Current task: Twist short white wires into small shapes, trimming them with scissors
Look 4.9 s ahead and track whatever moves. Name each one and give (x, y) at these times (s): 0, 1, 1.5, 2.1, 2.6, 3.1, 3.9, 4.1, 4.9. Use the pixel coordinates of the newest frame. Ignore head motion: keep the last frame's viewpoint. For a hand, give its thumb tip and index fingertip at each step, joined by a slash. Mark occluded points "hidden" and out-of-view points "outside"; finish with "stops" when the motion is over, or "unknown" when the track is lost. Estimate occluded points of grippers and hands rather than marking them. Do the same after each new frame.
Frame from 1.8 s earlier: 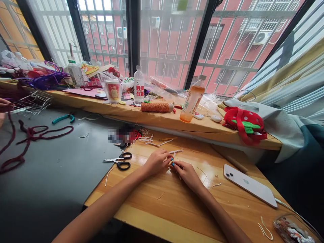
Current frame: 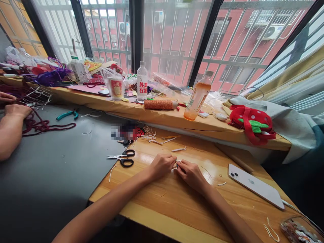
black-handled scissors: (123, 158) (123, 158) (123, 159) (162, 156) (189, 182) (196, 180) (192, 182) (192, 183) (185, 175)
short white wire piece: (178, 161) (170, 134) (151, 119) (160, 129) (165, 137) (168, 143) (168, 147) (169, 151) (169, 158)
left hand: (174, 161)/(173, 165) (167, 141)/(167, 140) (149, 126)/(150, 124) (156, 133)/(158, 132) (162, 139)/(164, 143) (167, 145)/(170, 147) (169, 144)/(169, 151) (170, 146)/(169, 153) (173, 154)/(169, 161)
right hand: (178, 167)/(176, 171) (182, 158)/(178, 154) (133, 151)/(130, 155) (166, 170)/(166, 161) (194, 173)/(189, 157) (206, 192)/(197, 179) (198, 191)/(190, 176) (191, 192)/(185, 175) (181, 179)/(180, 180)

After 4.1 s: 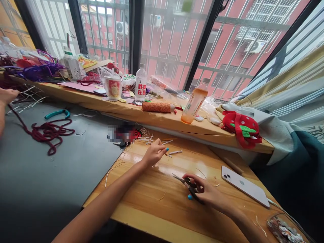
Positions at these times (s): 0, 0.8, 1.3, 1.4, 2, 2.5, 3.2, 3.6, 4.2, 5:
black-handled scissors: (189, 185) (182, 177) (187, 174) (187, 174) (185, 174) (176, 181) (182, 174) (187, 174) stops
short white wire piece: (167, 154) (168, 160) (168, 151) (169, 153) (168, 152) (150, 144) (155, 145) stops
short white wire piece: (175, 153) (175, 153) (175, 153) (175, 153) (175, 153) (175, 153) (176, 153) (177, 157) (193, 151) (186, 155)
left hand: (168, 149)/(167, 156) (171, 156)/(167, 163) (169, 147)/(164, 157) (170, 149)/(165, 159) (167, 147)/(166, 155) (149, 139)/(147, 138) (172, 154)/(171, 153) (177, 155)/(177, 155) (163, 149)/(166, 144) (172, 148)/(175, 149)
right hand: (188, 194)/(182, 178) (179, 182)/(178, 183) (184, 179)/(182, 177) (183, 177)/(181, 177) (182, 177)/(187, 182) (183, 186)/(174, 170) (185, 171)/(179, 168) (182, 161)/(176, 159) (195, 153)/(195, 156) (186, 158)/(182, 160)

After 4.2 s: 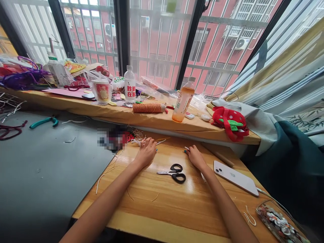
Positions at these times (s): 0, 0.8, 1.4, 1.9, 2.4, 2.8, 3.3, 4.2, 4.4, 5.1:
short white wire piece: (186, 149) (178, 153) (168, 156) (172, 156) (168, 159) (171, 158) (170, 158) (168, 163) (171, 159) (172, 158)
left hand: (156, 150)/(158, 144) (163, 148)/(167, 149) (171, 156)/(172, 150) (171, 157)/(173, 157) (167, 158)/(167, 161) (169, 163)/(171, 165) (170, 165)/(171, 167) (167, 160)/(167, 163) (170, 163)/(171, 166) (169, 163)/(169, 167)
right hand: (188, 151)/(188, 153) (178, 157)/(174, 159) (170, 156)/(169, 165) (174, 154)/(172, 160) (170, 160)/(169, 167) (175, 157)/(174, 164) (172, 156)/(171, 164) (170, 164)/(171, 172) (173, 156)/(172, 165) (174, 157)/(172, 164)

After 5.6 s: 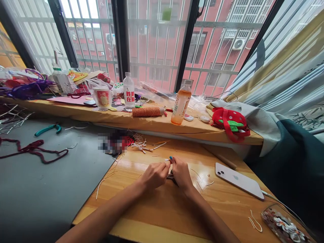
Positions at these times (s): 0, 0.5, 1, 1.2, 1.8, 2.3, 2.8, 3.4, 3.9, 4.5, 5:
short white wire piece: (168, 160) (167, 161) (164, 169) (165, 165) (170, 160) (168, 163) (176, 164) (172, 159) (180, 180) (170, 171) (176, 160)
left hand: (168, 168)/(168, 170) (165, 167)/(166, 168) (161, 169)/(162, 173) (160, 165)/(161, 169) (169, 162)/(170, 164) (165, 167)/(169, 167) (169, 167)/(170, 173) (167, 163)/(167, 168) (169, 177)/(171, 182) (166, 171)/(168, 177) (168, 162)/(171, 165)
right hand: (172, 158)/(170, 165) (172, 162)/(169, 167) (167, 173)/(164, 178) (170, 168)/(167, 172) (172, 157)/(170, 165) (170, 162)/(171, 171) (184, 150)/(184, 140) (171, 170)/(171, 177) (175, 170)/(174, 176) (174, 170)/(174, 174) (173, 163)/(173, 170)

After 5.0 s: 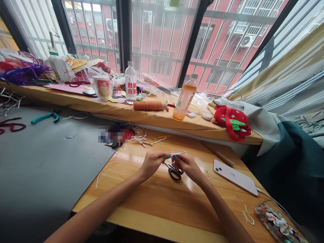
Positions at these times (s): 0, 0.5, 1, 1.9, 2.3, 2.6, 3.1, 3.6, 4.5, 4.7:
short white wire piece: (177, 155) (176, 154) (170, 159) (176, 150) (175, 151) (172, 152) (171, 154) stops
left hand: (169, 156)/(172, 159) (171, 157)/(171, 161) (168, 160)/(171, 164) (171, 159)/(171, 168) (170, 153)/(172, 154) (167, 150)/(169, 150) (165, 149)/(168, 149) (165, 153)/(170, 150) (166, 159)/(171, 158) (166, 159)/(170, 158)
right hand: (174, 158)/(174, 164) (179, 154)/(175, 154) (172, 162)/(167, 161) (178, 153)/(174, 152) (176, 154)/(172, 154) (175, 155)/(170, 155) (174, 156)/(169, 154) (171, 156)/(168, 160) stops

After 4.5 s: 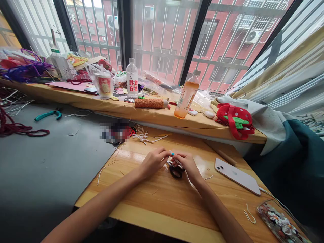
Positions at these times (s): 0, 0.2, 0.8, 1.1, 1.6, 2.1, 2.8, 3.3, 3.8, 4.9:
short white wire piece: (171, 153) (171, 153) (169, 153) (169, 152) (170, 153) (169, 153) (170, 155) (175, 161) (173, 158) (170, 155)
left hand: (168, 157)/(173, 156) (167, 157)/(172, 156) (167, 157)/(169, 157) (169, 154)/(168, 145) (172, 156)/(169, 158) (170, 154)/(167, 159) (170, 153)/(169, 157) (172, 158)/(170, 159) (169, 161)/(170, 163) (165, 152)/(168, 154)
right hand: (173, 155)/(172, 159) (172, 154)/(172, 160) (171, 154)/(167, 154) (171, 153)/(167, 152) (173, 155)/(168, 153) (171, 155)/(168, 151) (172, 154)/(166, 154) (175, 152)/(172, 158) (175, 152)/(176, 161) (173, 158)/(168, 158)

